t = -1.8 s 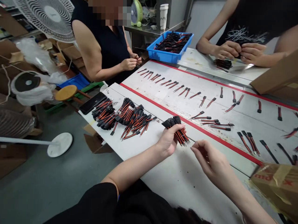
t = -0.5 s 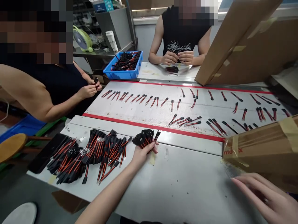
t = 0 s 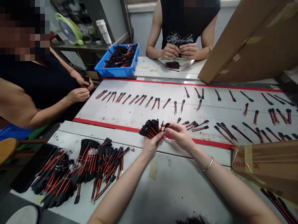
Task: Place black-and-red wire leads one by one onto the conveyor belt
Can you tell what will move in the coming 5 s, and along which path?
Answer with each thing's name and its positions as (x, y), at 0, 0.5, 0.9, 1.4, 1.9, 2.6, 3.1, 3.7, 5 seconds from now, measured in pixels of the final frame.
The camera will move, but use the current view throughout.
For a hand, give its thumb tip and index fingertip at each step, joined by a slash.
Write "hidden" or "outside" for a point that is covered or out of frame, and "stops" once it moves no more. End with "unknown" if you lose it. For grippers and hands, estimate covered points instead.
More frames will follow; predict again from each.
bundle of black-and-red wire leads: (151, 129) (147, 137) (147, 135) (147, 134) (147, 136) (147, 139) (149, 140) (149, 139) (147, 135)
black-and-red wire lead: (165, 127) (165, 134) (166, 135) (166, 134) (176, 121) (189, 119) stops
black-and-red wire lead: hidden hidden hidden hidden (162, 130) (164, 134) (173, 120) (181, 120) (181, 120)
black-and-red wire lead: hidden hidden hidden hidden hidden hidden (163, 135) (162, 133) (176, 120)
left hand: (165, 132)/(162, 131) (163, 136)/(161, 147) (162, 137)/(157, 146) (162, 137)/(158, 144) (161, 137)/(159, 138) (163, 139)/(161, 142) (162, 140)/(161, 148) (164, 140)/(161, 146) (159, 137)/(157, 135)
right hand: (165, 129)/(163, 129) (166, 138)/(164, 132) (167, 141)/(166, 133) (164, 142)/(163, 138) (174, 121)/(174, 119) (161, 139)/(158, 136) (171, 124)/(170, 124) (164, 139)/(160, 132) (161, 141)/(158, 137)

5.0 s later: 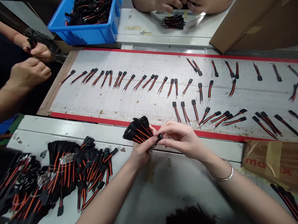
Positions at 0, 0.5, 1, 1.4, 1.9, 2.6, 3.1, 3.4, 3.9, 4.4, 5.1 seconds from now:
bundle of black-and-red wire leads: (140, 132) (145, 133) (140, 133) (141, 134) (142, 132) (148, 147) (147, 146) (147, 141) (140, 134) (142, 136) (140, 137)
black-and-red wire lead: (156, 140) (180, 111) (191, 114) stops
black-and-red wire lead: hidden hidden (161, 132) (162, 137) (180, 112) (166, 113) stops
black-and-red wire lead: hidden hidden hidden hidden hidden (164, 142) (160, 137) (166, 131) (168, 122) (171, 113) (171, 113)
left hand: (157, 136)/(153, 131) (159, 135)/(159, 135) (160, 135)/(161, 141) (161, 139)/(159, 140) (159, 136)/(157, 136) (165, 140)/(155, 139) (165, 139)/(156, 140) (165, 138)/(163, 136) (161, 133)/(157, 135) (163, 135)/(161, 141) (162, 134)/(163, 142)
right hand: (158, 143)/(155, 137) (175, 106)/(176, 110) (159, 137)/(156, 139) (162, 139)/(158, 138) (174, 114)/(176, 118) (165, 144)/(158, 141) (165, 138)/(161, 137) (165, 132)/(167, 133) (169, 124)/(167, 125) (161, 131)/(156, 125) (158, 134)/(155, 132)

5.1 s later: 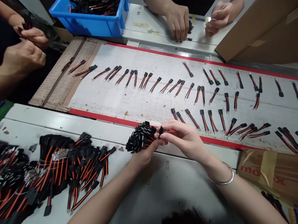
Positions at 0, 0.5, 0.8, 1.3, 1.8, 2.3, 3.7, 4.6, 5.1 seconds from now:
black-and-red wire lead: (160, 132) (160, 133) (160, 133) (160, 133) (177, 120) (195, 117) stops
black-and-red wire lead: hidden hidden hidden hidden hidden (164, 137) (164, 137) (178, 113) (178, 113)
black-and-red wire lead: hidden hidden hidden hidden hidden hidden hidden (163, 140) (167, 132)
left hand: (164, 136)/(163, 144) (162, 137)/(161, 142) (160, 139)/(156, 140) (160, 138)/(155, 140) (163, 137)/(162, 138) (157, 133)/(158, 137) (157, 133)/(156, 132) (159, 134)/(157, 135) (160, 133)/(159, 134)
right hand: (161, 136)/(157, 134) (159, 139)/(157, 136) (160, 138)/(157, 137) (160, 138)/(157, 137) (172, 115)/(173, 120) (167, 144)/(159, 134) (161, 138)/(160, 137) (162, 146)/(161, 139) (166, 131)/(166, 131)

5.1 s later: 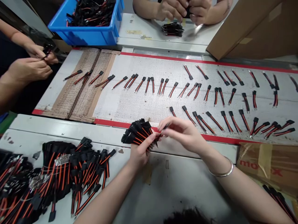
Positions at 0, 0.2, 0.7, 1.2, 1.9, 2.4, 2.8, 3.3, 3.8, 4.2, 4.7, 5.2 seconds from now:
black-and-red wire lead: (162, 131) (175, 115) (179, 114) stops
black-and-red wire lead: hidden hidden (161, 134) (161, 138) (165, 135) (173, 111) stops
black-and-red wire lead: hidden hidden hidden hidden hidden (157, 137) (158, 136) (160, 139) (160, 149) (159, 144) (186, 112) (186, 112)
left hand: (157, 132)/(156, 134) (157, 133)/(156, 135) (164, 138)/(163, 140) (158, 136)/(160, 137) (159, 135)/(158, 135) (162, 138)/(161, 139) (164, 137)/(160, 139) (160, 137)/(157, 139) (159, 147)/(155, 145) (160, 143)/(156, 140) (163, 139)/(159, 136) (162, 138)/(158, 140)
right hand: (162, 130)/(162, 131) (172, 111)/(172, 115) (161, 139)/(159, 141) (162, 142)/(154, 138) (165, 134)/(164, 137) (159, 144)/(154, 134) (160, 140)/(157, 137) (158, 147)/(154, 139) (158, 155)/(155, 150) (157, 153)/(157, 148) (167, 124)/(166, 127) (166, 135)/(161, 132)

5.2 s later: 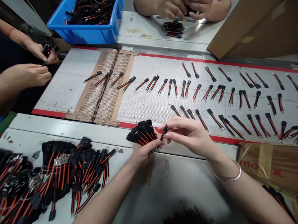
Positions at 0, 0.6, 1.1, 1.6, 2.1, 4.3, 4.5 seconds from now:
black-and-red wire lead: (164, 133) (164, 133) (164, 133) (163, 131) (204, 117) stops
right hand: (165, 136)/(160, 132) (165, 136)/(160, 132) (164, 136)/(159, 133) (161, 139)/(159, 138) (164, 127)/(162, 122) unknown

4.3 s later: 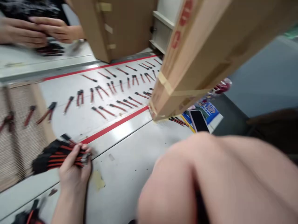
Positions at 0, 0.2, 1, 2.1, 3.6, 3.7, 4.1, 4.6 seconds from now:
black-and-red wire lead: hidden (79, 139) (65, 152) (93, 117) hidden (67, 118) stops
black-and-red wire lead: hidden hidden hidden hidden (75, 120) (62, 122) stops
black-and-red wire lead: hidden hidden hidden hidden hidden (74, 145) (67, 146) (66, 145)

